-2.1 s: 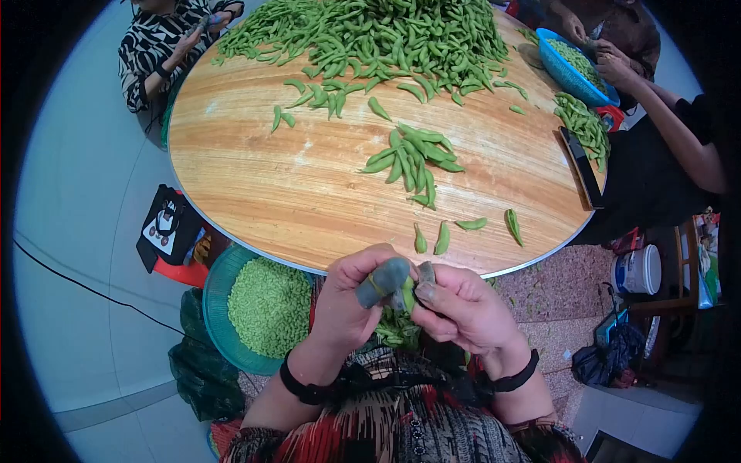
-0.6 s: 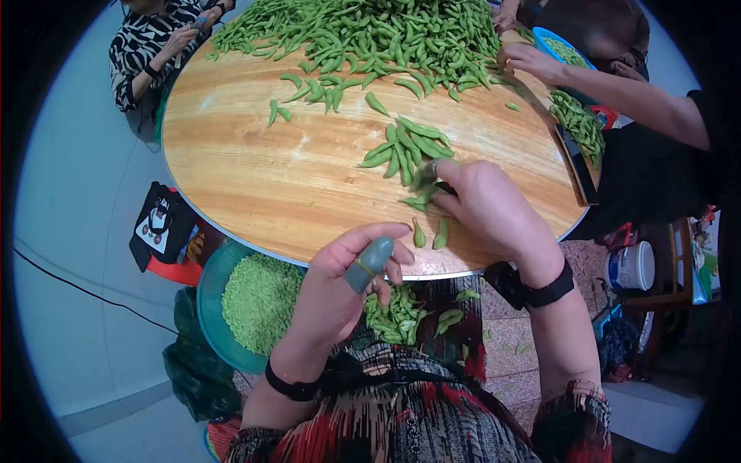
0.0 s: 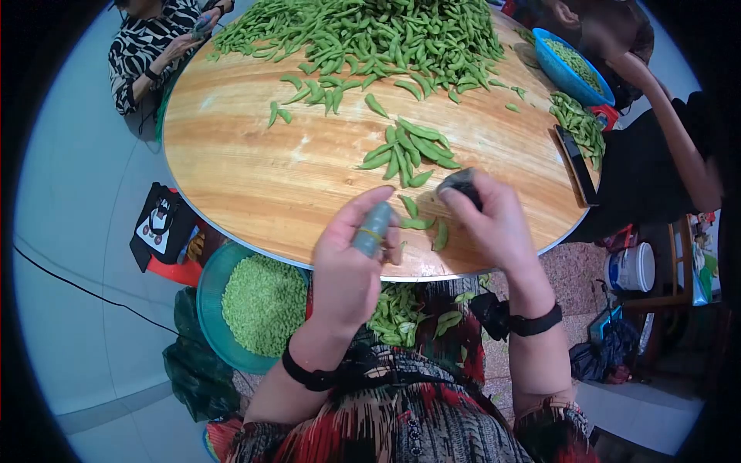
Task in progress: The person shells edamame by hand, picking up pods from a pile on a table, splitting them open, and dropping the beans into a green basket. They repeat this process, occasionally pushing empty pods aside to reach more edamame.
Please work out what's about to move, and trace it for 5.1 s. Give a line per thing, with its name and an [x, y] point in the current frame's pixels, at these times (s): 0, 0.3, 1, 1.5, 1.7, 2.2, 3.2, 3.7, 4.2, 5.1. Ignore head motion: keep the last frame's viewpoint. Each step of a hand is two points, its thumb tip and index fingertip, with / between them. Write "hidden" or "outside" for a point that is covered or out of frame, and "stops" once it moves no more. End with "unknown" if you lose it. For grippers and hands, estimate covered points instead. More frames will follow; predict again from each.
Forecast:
green edamame pod: [440, 236] [431, 236] [411, 235] [404, 240] [407, 246] [412, 262] hidden hidden hidden hidden
green edamame pod: [409, 206] [409, 206] [409, 206] [409, 206] [409, 206] [409, 206] [409, 206] [421, 218] [401, 263] [399, 236]
left hand: [381, 218]/[389, 192] [362, 226]/[367, 198] [406, 254]/[416, 236] [400, 256]/[401, 250] [414, 278]/[412, 265] [412, 277]/[419, 232] [336, 213]/[347, 210] [393, 285]/[399, 249] [383, 256]/[381, 244] [394, 248]/[392, 221]
right hand: [445, 194]/[451, 195] [426, 231]/[437, 222] [425, 245]/[419, 248] [426, 264]/[420, 281] [426, 270]/[413, 280] [432, 261]/[420, 267] [405, 276]/[408, 267] [426, 216]/[429, 227] [423, 265]/[418, 294] [422, 232]/[420, 259]

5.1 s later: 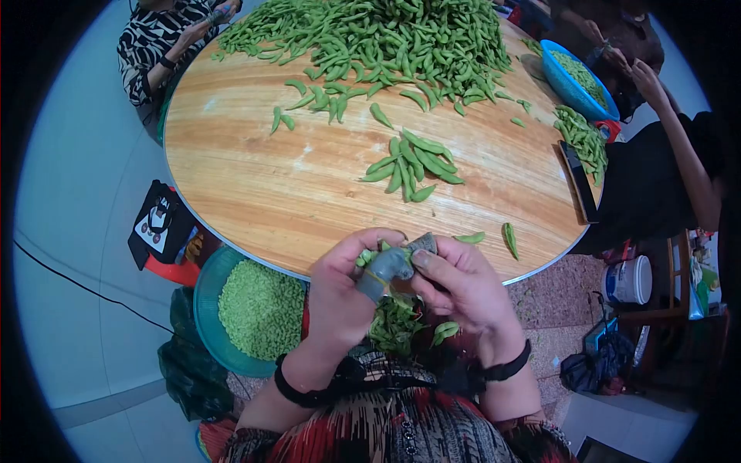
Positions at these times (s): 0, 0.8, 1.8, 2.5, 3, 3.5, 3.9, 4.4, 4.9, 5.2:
green edamame pod: [424, 193] [411, 259] [386, 241] hidden hidden hidden hidden hidden hidden hidden
green edamame pod: hidden hidden hidden [427, 223] [419, 235] [403, 229] [408, 230] [453, 335] hidden hidden
green edamame pod: hidden hidden hidden [406, 203] [406, 203] [406, 203] [406, 203] [406, 203] [390, 208] [393, 210]
left hand: [394, 265]/[394, 239] [395, 255]/[402, 233] [376, 248]/[393, 223] [402, 239]/[421, 209] [412, 234]/[409, 221] [422, 257]/[420, 240] [412, 251]/[414, 201] [341, 212]/[341, 205] [384, 222]/[392, 201] [392, 221]/[392, 219]
right hand: [423, 251]/[419, 277] [430, 263]/[423, 287] [415, 197]/[433, 202] [438, 232]/[448, 241] [433, 245]/[433, 258] [424, 245]/[415, 258] [441, 215]/[435, 228] [454, 317]/[434, 317] [418, 216]/[419, 223] [423, 232]/[418, 254]

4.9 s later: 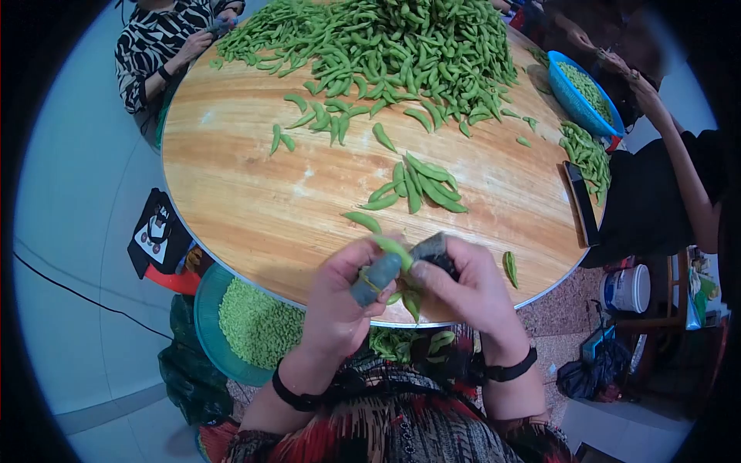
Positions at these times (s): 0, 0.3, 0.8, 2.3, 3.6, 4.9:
green edamame pod: [362, 220] [362, 220] [362, 220] [363, 220] [376, 239] hidden
green edamame pod: [380, 203] [380, 203] [380, 203] [380, 203] [380, 203] [395, 280]
left hand: [387, 266]/[395, 240] [396, 263]/[395, 261] [415, 265]/[416, 242] [293, 226]/[307, 233] [388, 260]/[386, 228] [383, 280]/[378, 247]
right hand: [422, 258]/[422, 262] [426, 274]/[420, 295] [428, 260]/[424, 276] [374, 237]/[389, 228] [403, 248]/[406, 258] [416, 281]/[412, 302]

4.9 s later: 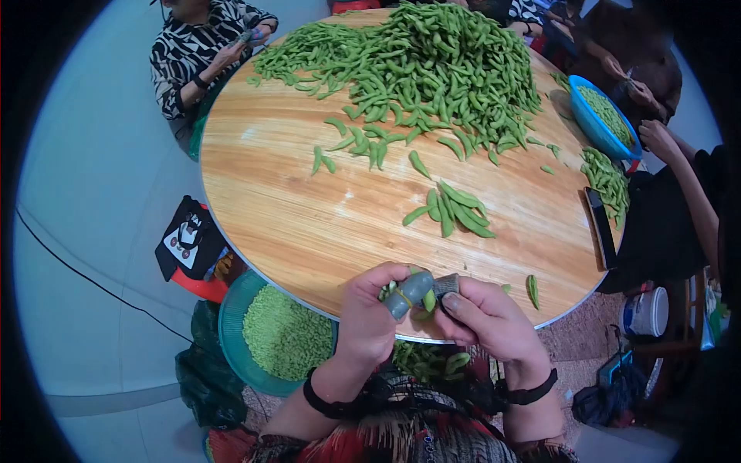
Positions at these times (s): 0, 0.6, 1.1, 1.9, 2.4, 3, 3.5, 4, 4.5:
green edamame pod: [428, 297] [424, 270] [438, 280] hidden hidden hidden hidden hidden hidden
green edamame pod: hidden hidden hidden [468, 266] [451, 275] [447, 269] [450, 274] [442, 274] hidden
left hand: [418, 296]/[416, 267] [437, 283]/[435, 255] [433, 281]/[446, 257] [457, 299]/[462, 269] [444, 281]/[441, 273] [472, 283]/[467, 262] [450, 285]/[450, 243] [426, 290]/[432, 271] [249, 313]/[255, 300]
right hand: [448, 298]/[443, 317] [445, 280]/[449, 294] [472, 230]/[482, 226] [488, 278]/[478, 281] [485, 283]/[480, 308] [474, 282]/[467, 287] [464, 278]/[463, 275] [455, 268]/[451, 279] [442, 232]/[462, 228]

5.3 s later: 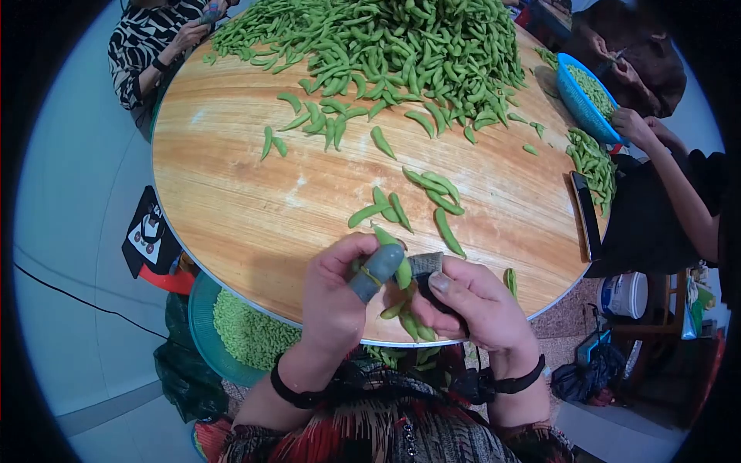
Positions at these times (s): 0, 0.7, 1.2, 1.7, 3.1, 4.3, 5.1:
green edamame pod: [365, 214] [365, 214] [365, 214] [365, 214] [365, 214] [353, 230] [382, 281]
green edamame pod: [399, 212] [399, 212] [405, 218] [409, 278] [406, 280] hidden hidden
left hand: [384, 265]/[388, 247] [408, 267]/[413, 241] [396, 326]/[420, 307] [403, 304]/[417, 250] [399, 293]/[405, 231] [353, 266]/[364, 238] [385, 292]/[387, 261]
right hand: [430, 283]/[421, 297] [427, 259]/[425, 270] [423, 213]/[419, 207] [422, 291]/[418, 300] [421, 262]/[417, 261] [384, 250]/[397, 246] [404, 280]/[404, 304]

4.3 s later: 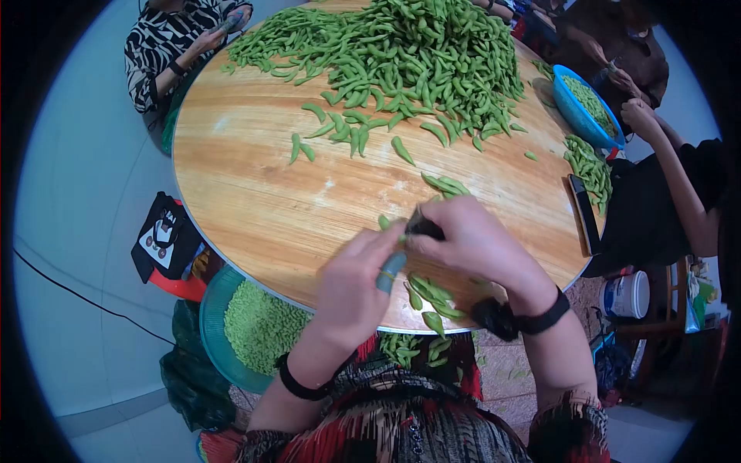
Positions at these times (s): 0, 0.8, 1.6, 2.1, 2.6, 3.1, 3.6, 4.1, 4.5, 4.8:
green edamame pod: [386, 223] [415, 266] [413, 264] hidden hidden hidden hidden hidden hidden hidden
green edamame pod: [417, 201] [417, 201] [417, 201] [417, 201] [422, 206] [422, 267] [418, 246] [432, 273] [449, 343] hidden
left hand: [385, 256]/[396, 230] [418, 275]/[418, 248] [416, 264]/[417, 224] [415, 270]/[411, 261] [392, 237]/[405, 226] [415, 264]/[421, 251] [421, 265]/[419, 237] [430, 280]/[442, 245] [387, 261]/[383, 247] [415, 282]/[427, 252]
right hand: [414, 240]/[424, 238] [434, 264]/[435, 285] [426, 252]/[426, 245] [457, 273]/[454, 287] [435, 221]/[447, 219] [439, 269]/[440, 293] [437, 258]/[435, 273] [445, 258]/[441, 261] [448, 294]/[448, 296] [461, 244]/[476, 238]

